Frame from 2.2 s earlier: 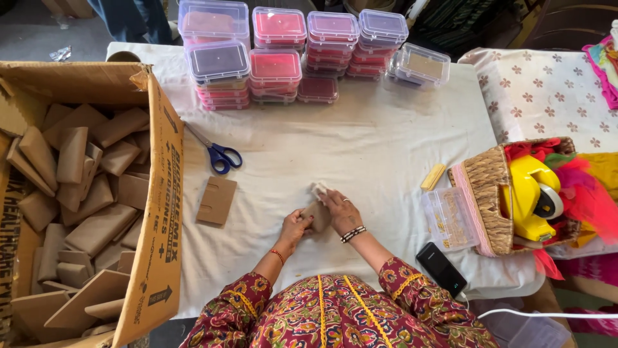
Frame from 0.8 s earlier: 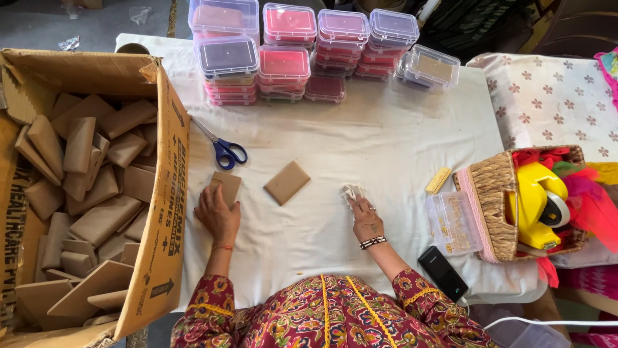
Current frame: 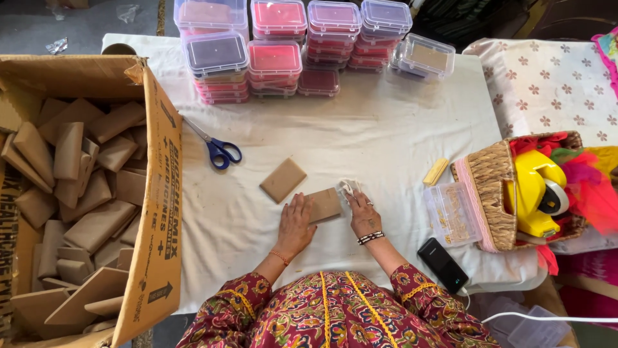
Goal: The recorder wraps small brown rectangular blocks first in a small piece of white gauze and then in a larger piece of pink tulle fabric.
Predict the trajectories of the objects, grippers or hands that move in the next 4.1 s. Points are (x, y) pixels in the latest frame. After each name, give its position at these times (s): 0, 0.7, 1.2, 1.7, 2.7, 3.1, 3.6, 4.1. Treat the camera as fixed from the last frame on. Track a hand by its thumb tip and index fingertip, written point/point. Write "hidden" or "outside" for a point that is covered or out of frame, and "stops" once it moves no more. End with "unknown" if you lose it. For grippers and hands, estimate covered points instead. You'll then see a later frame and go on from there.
small white gauze cloth: (349, 189) (348, 190) (311, 201) (301, 200) (298, 196) (323, 186) (339, 190) (324, 184)
left hand: (315, 227)/(311, 197) (311, 215)/(307, 205) (309, 212)/(310, 207) (307, 214)/(308, 211) (307, 212)/(309, 209) stops
right hand: (358, 209)/(348, 194) (359, 209)/(348, 195) (328, 218)/(314, 204) (319, 220)/(304, 205) (316, 217)/(302, 201) (336, 209)/(323, 192) (349, 214)/(336, 194) (332, 207)/(320, 189)

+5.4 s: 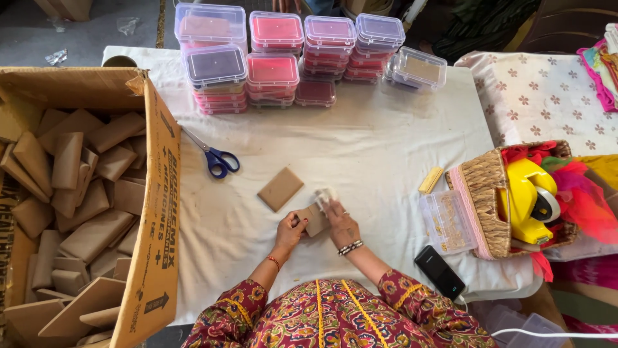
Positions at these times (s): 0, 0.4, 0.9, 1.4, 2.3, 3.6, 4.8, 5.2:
small brown rectangular block: (315, 218) (317, 215) (326, 195) (325, 198) (323, 200) (321, 205) (334, 198) (324, 204)
small white gauze cloth: (323, 197) (332, 198) (355, 195) (338, 184) (343, 186) (335, 182) (321, 188) (329, 185)
left hand: (306, 220)/(305, 212) (306, 219)/(305, 212) (319, 217)/(318, 197) (315, 211)/(324, 180) (318, 203)/(319, 200) stops
right hand: (335, 221)/(322, 202) (348, 219)/(333, 203) (363, 214)/(356, 196) (341, 201)/(338, 183) (346, 200)/(342, 184) (336, 204)/(328, 186) (328, 208)/(316, 191) (333, 208)/(322, 189)

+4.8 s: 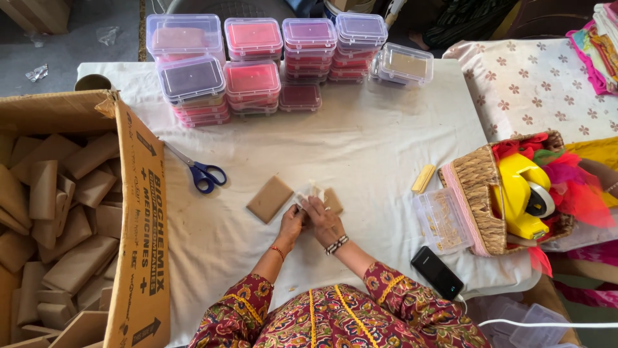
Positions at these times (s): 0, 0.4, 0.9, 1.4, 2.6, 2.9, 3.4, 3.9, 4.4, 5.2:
small brown rectangular block: (269, 198) (269, 198) (269, 198) (269, 198) (269, 198) (269, 198) (269, 198) (269, 198) (275, 194) (315, 205)
small brown rectangular block: (325, 204) (315, 211) (313, 211) (313, 211) (315, 212) (325, 210) (319, 211) (316, 222) (337, 210) (321, 207)
small white gauze cloth: (309, 196) (317, 192) (327, 188) (326, 186) (335, 189) (316, 211) (360, 196) (364, 205) stops
left hand: (306, 209)/(307, 211) (307, 209)/(309, 209) (307, 209)/(308, 210) (306, 208)/(308, 208) (306, 208)/(308, 205) (306, 208)/(307, 206) (306, 209)/(307, 206) (307, 212)/(311, 212) (277, 211)/(262, 184) (315, 213)/(312, 200)
right hand: (318, 215)/(305, 199) (324, 215)/(312, 196) (330, 211)/(318, 193) (335, 208)/(325, 189) (342, 210)/(331, 192) (325, 234)/(311, 219) (357, 214)/(356, 191) (317, 240)/(320, 208) (350, 203)/(332, 203) (324, 206)/(320, 201)

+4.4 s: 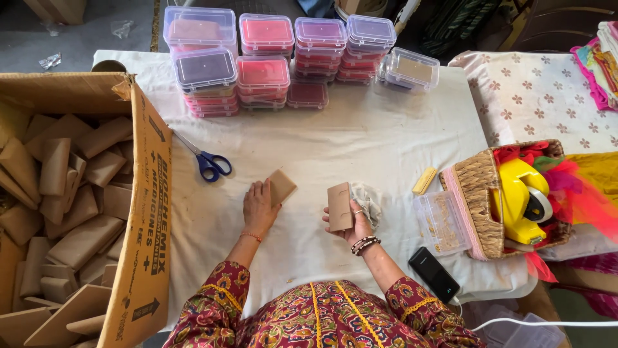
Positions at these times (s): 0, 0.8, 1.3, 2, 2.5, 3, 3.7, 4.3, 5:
small brown rectangular block: (278, 189) (318, 201) (319, 203) (316, 217) (315, 212) (314, 212) (262, 194) (265, 190) (254, 188)
small brown rectangular block: (339, 207) (324, 203) (325, 205) (319, 220) (315, 217) (314, 218) (263, 200) (267, 195) (256, 193)
left hand: (280, 205)/(267, 178) (318, 208)/(314, 195) (322, 214)/(315, 196) (308, 233)/(314, 218) (302, 224)/(306, 205) (303, 222)/(304, 210) (250, 198)/(241, 193) (270, 206)/(255, 177) (260, 205)/(243, 175)
right hand: (352, 200)/(334, 200) (327, 202)/(322, 197) (328, 203)/(320, 199) (327, 224)/(324, 200) (329, 221)/(329, 207) (329, 221)/(330, 206) (342, 219)/(343, 202) stops

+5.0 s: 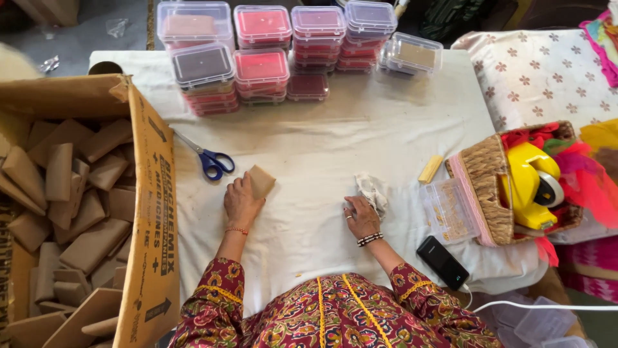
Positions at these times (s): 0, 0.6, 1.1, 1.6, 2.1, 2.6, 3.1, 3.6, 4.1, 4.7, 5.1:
left hand: (263, 200)/(245, 172) (291, 217)/(289, 198) (293, 214)/(291, 199) (290, 211)/(290, 197) (286, 212)/(278, 196) stops
right hand: (346, 210)/(346, 199) (345, 217)/(343, 203) (349, 218)/(345, 203) (363, 230)/(359, 223) (563, 201)/(556, 195) (596, 157)/(561, 154) (574, 152)/(551, 157) outside/(596, 174) (603, 182)/(581, 175) (534, 218)/(542, 211) (526, 224)/(528, 221)

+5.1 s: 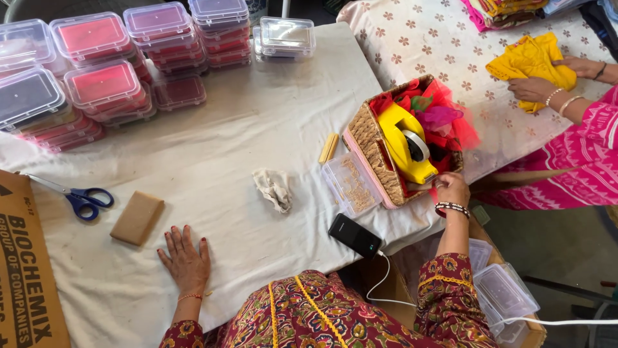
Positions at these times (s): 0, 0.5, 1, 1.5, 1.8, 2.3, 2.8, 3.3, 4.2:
small white gauze cloth: (272, 189) (272, 189) (272, 189) (272, 189) (272, 189) (272, 187) (273, 186) (301, 160) (309, 160)
pink tulle fabric piece: (460, 128) (460, 128) (460, 128) (473, 163) (496, 156) (280, 193) (202, 231) (198, 241) (182, 250)
left hand: (204, 241)/(186, 227) (204, 241)/(185, 226) (204, 241)/(186, 226) (204, 241)/(185, 226) (202, 241)/(185, 227) (265, 247)/(241, 217) (194, 257)/(190, 255) (193, 267)/(189, 261) (191, 274)/(185, 265)
right hand: (437, 181)/(439, 177) (437, 184)/(435, 184) (440, 174)/(446, 166) (508, 168)/(507, 168) (562, 174)/(547, 152) (271, 213)/(270, 218) (274, 212)/(268, 196) (276, 191)/(277, 175) (275, 209)/(272, 192)

